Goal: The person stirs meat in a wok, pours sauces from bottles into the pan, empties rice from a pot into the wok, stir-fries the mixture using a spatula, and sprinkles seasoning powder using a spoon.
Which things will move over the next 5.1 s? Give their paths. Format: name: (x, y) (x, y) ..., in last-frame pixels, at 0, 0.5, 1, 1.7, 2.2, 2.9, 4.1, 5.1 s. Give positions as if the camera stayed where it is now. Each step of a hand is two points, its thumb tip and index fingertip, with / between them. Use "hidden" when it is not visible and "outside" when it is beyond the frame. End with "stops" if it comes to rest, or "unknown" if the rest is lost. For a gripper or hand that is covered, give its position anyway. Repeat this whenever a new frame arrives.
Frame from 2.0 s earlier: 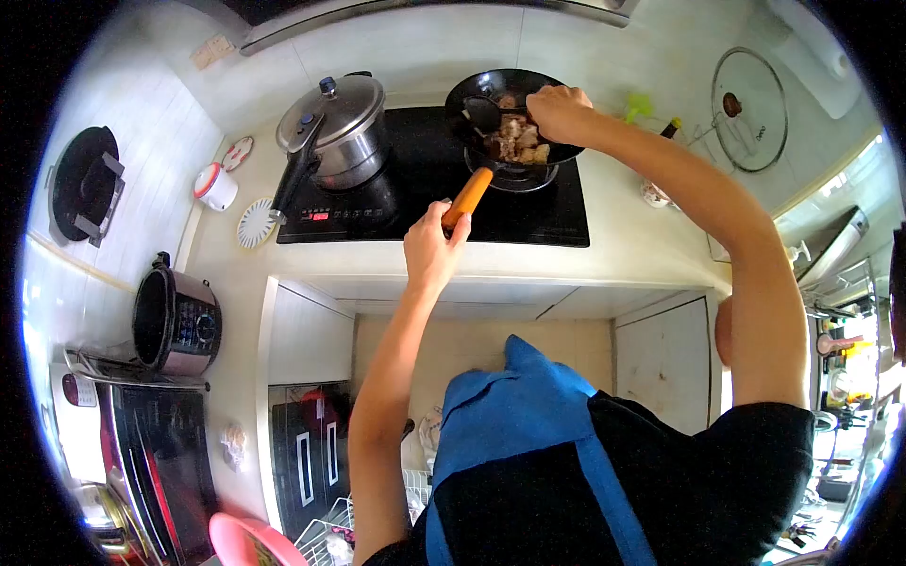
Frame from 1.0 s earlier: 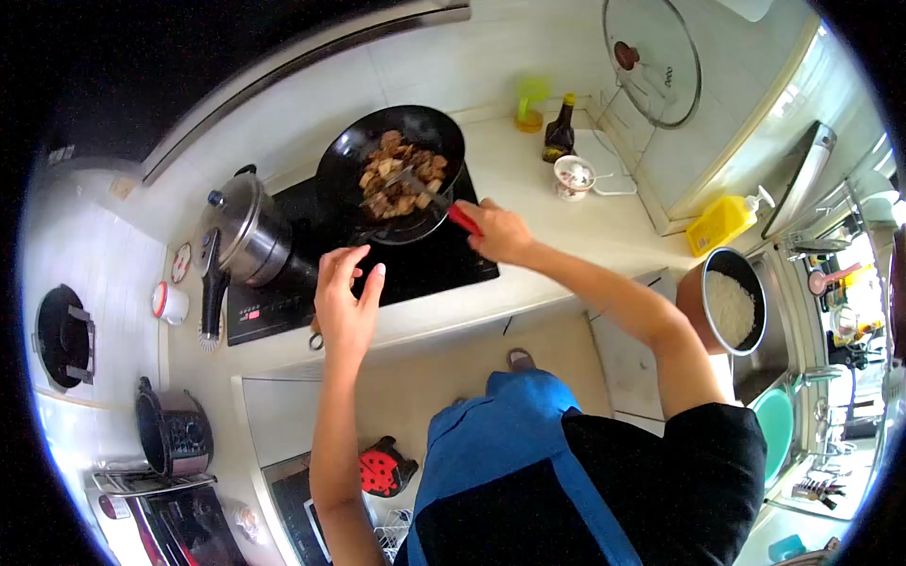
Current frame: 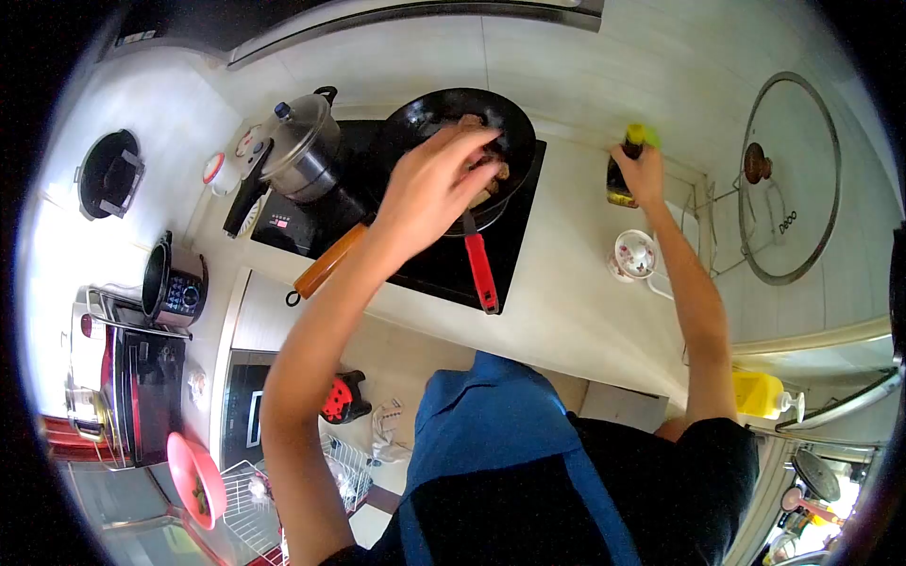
dark sauce bottle with yellow cap: (624, 170) (561, 175) (629, 175) (640, 204) (636, 211) stops
grey cabinet door: (623, 408) (623, 408) (623, 408) (623, 408) (623, 408) (576, 407) (572, 376) (617, 428)
soy sauce bottle with orange label: hidden hidden hidden hidden hidden hidden (643, 428) outside
left hand: (493, 170)/(494, 135) (545, 90)/(482, 98) (649, 148)/(653, 97) (544, 449)/(557, 443) (581, 513)/(595, 503) (541, 485)/(533, 478) (525, 409)/(523, 402) outside/(446, 554)
right hand: (616, 147)/(626, 153) (518, 138)/(529, 137) (614, 149)/(619, 154) (638, 191)/(663, 189) (504, 535)/(516, 532) (534, 517)/(534, 516) (647, 438)/(659, 441) outside/(479, 545)

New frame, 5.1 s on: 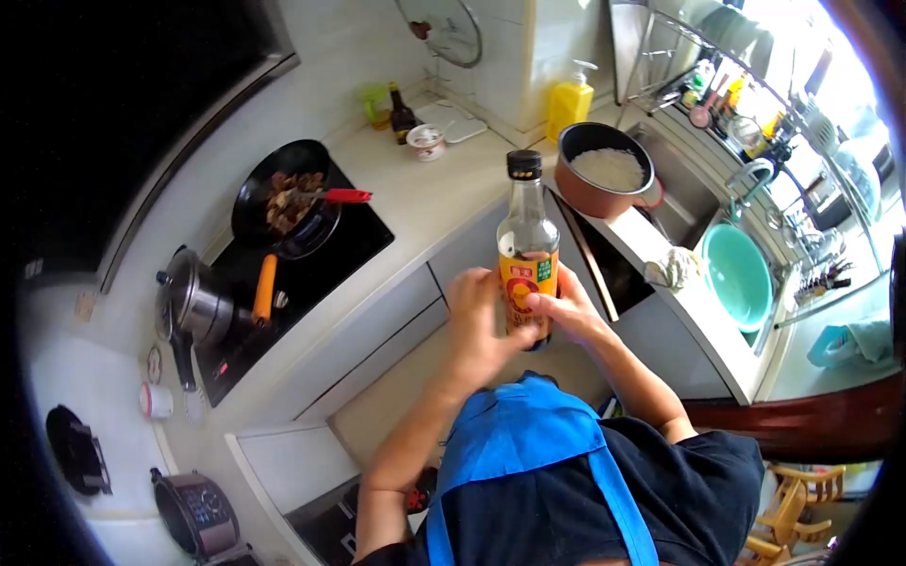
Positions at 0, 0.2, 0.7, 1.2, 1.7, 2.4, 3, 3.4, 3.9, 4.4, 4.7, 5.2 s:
metal spatula with red handle: (331, 195) (331, 195) (331, 195) (331, 195) (326, 195) (248, 213) stops
soy sauce bottle with orange label: (528, 258) (471, 298) (408, 334) (404, 319) (407, 143) (334, 104) (318, 114) (317, 115) stops
left hand: (530, 314)/(499, 271) (422, 252)/(391, 211) (359, 284)/(346, 258) (352, 202)/(360, 257) (339, 203)/(360, 189) (240, 244)/(240, 258) (226, 242)/(223, 254) stops
right hand: (528, 299)/(517, 261) (480, 345)/(475, 293) (442, 372)/(432, 320) (447, 361)/(421, 321) (424, 169)/(416, 153) (358, 117)/(353, 94) (344, 117)/(332, 94) (342, 116)/(328, 95) (342, 116)/(324, 95) stops

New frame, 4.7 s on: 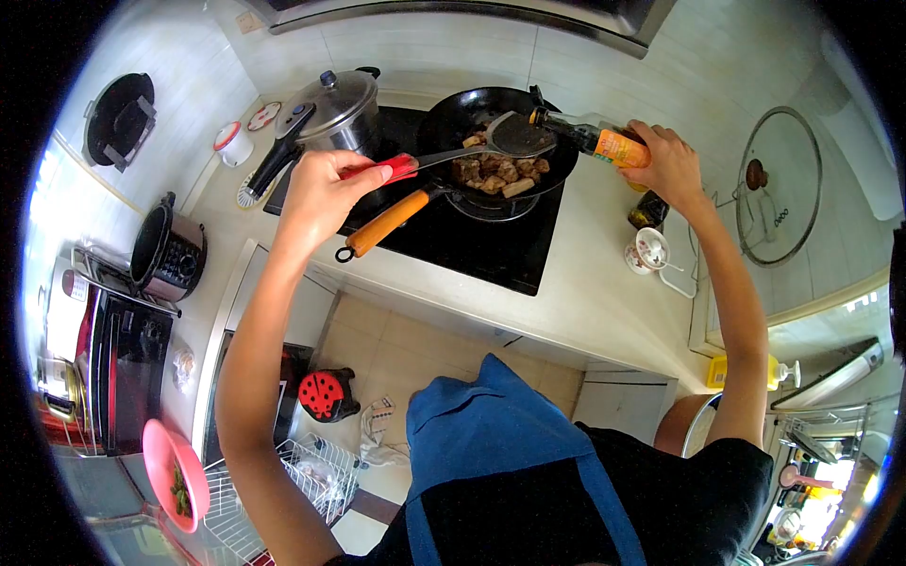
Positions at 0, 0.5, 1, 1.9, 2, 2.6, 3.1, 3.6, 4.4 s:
metal spatula with red handle: (449, 156) (451, 156) (450, 157) (450, 138) (441, 135) (472, 140) (450, 149) (490, 187) (552, 126)
soy sauce bottle with orange label: (603, 141) (604, 142) (604, 145) (654, 194) (660, 202) (687, 289) (684, 291) (668, 288) (668, 288)
left hand: (385, 172)/(375, 171) (385, 172)/(379, 171) (385, 171)/(379, 172) (420, 140)/(406, 140) (407, 138)/(392, 138) (437, 170)/(436, 156) (431, 155)/(413, 158) (522, 223)/(501, 213) (380, 237)/(376, 214)
right hand: (627, 171)/(634, 126) (630, 169)/(634, 126) (623, 174)/(635, 134) (644, 220)/(659, 198) (649, 227)/(661, 208) (667, 292)/(683, 290) (666, 293)/(687, 292) (537, 187)/(520, 213) (571, 102)/(577, 89)

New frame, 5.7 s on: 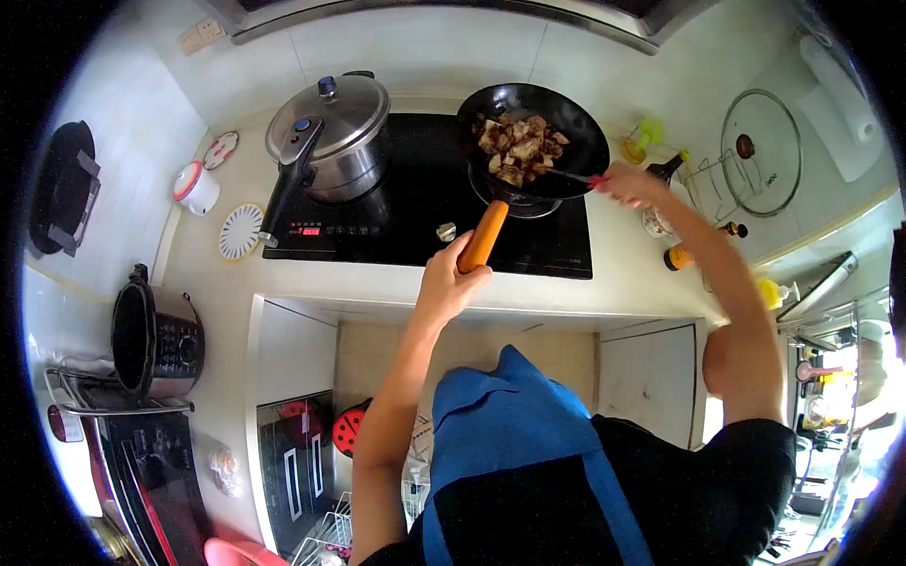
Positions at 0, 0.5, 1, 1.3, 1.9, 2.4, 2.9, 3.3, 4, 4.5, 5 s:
metal spatula with red handle: (573, 177) (598, 143) (612, 154) (559, 170) (604, 109) (581, 144) (624, 124) (563, 172) (598, 122) (548, 179) (589, 143)
right hand: (599, 192)/(608, 195) (626, 162)/(632, 158) (634, 151)/(647, 147) (576, 185)/(587, 191) (624, 100)/(621, 96) (606, 156)/(613, 150) (642, 108)/(635, 98) (582, 188)/(590, 195) (630, 111)/(627, 101) (558, 195)/(572, 207) (614, 163)/(624, 165)

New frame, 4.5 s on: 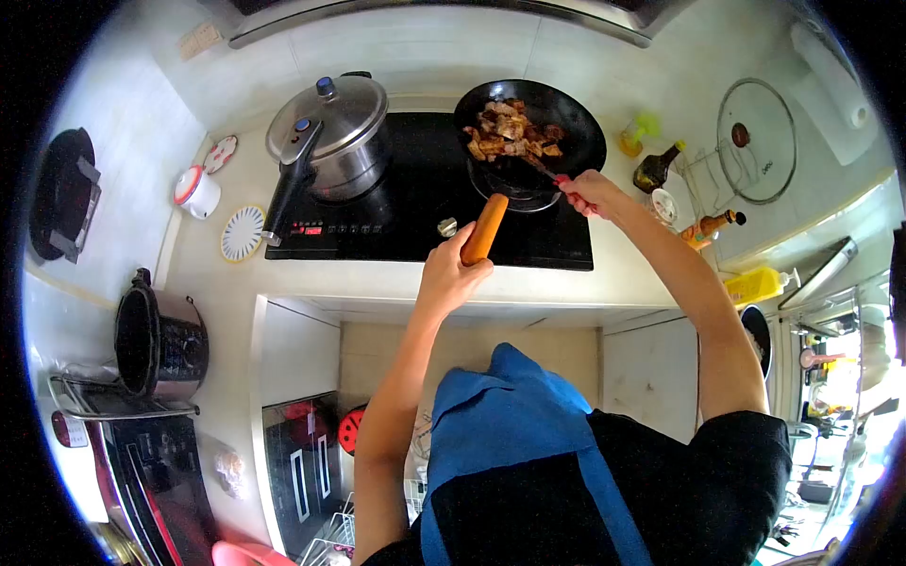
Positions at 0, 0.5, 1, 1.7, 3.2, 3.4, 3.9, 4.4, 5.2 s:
metal spatula with red handle: (546, 171) (585, 134) (571, 134) (580, 142) hidden hidden hidden hidden hidden
left hand: (488, 265)/(473, 226) (488, 264)/(473, 226) (490, 264)/(473, 226) (482, 257)/(458, 242) outside outside outside unknown
right hand: (557, 187)/(571, 197) (611, 154)/(621, 155) (599, 142)/(600, 141) (611, 159)/(608, 152) outside outside outside unknown

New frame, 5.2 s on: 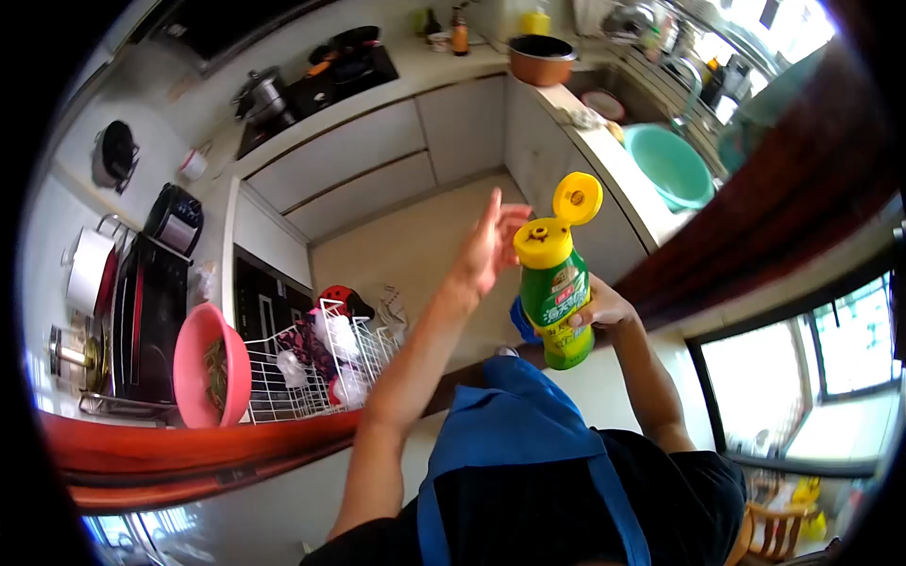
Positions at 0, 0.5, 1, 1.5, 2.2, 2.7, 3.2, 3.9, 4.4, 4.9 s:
green squeeze bottle with yellow cap: (556, 294) (463, 53) outside (347, 8) (329, 15) (327, 15) (324, 12) (321, 13) (322, 11) (334, 8)
left hand: (492, 194)/(527, 214) (453, 109)/(451, 112) (426, 61)/(424, 61) (368, 65)/(368, 67) (334, 23)/(328, 22) (332, 20)/(326, 21) (329, 13)/(324, 11) (327, 11)/(322, 16) (328, 8)/(321, 11) (342, 5)/(335, 8)
right hand: (572, 327)/(539, 286) (475, 72)/(473, 72) outside (355, 6)/(347, 2) (333, 13)/(329, 13) (327, 14)/(325, 13) (329, 5)/(327, 5) (323, 7)/(321, 8) (323, 8)/(323, 5) (336, 1)/outside

